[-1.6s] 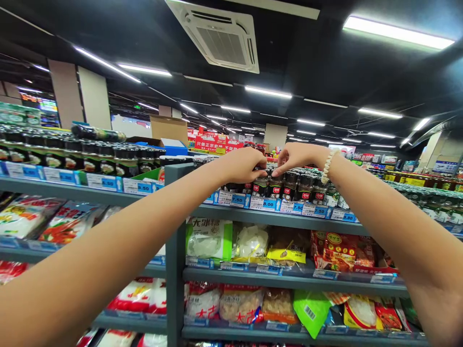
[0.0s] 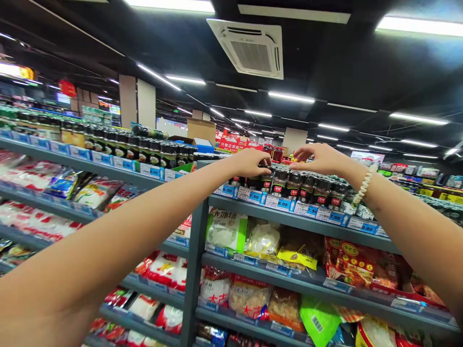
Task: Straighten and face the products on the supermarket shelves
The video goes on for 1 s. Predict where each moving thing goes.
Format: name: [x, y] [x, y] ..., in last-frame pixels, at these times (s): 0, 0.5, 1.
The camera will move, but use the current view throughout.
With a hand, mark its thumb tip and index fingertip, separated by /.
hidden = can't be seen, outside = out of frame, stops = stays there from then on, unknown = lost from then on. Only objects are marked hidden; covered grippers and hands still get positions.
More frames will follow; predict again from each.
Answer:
black-capped spice jar with red label: [279, 183] [279, 183] [251, 178]
black-capped spice jar with red label: [293, 186] [293, 186] [264, 181]
left hand: [270, 172]/[269, 167] [256, 169]/[258, 165] [261, 172]/[253, 166]
right hand: [289, 169]/[293, 160] [263, 174]/[268, 165] [258, 172]/[271, 170]

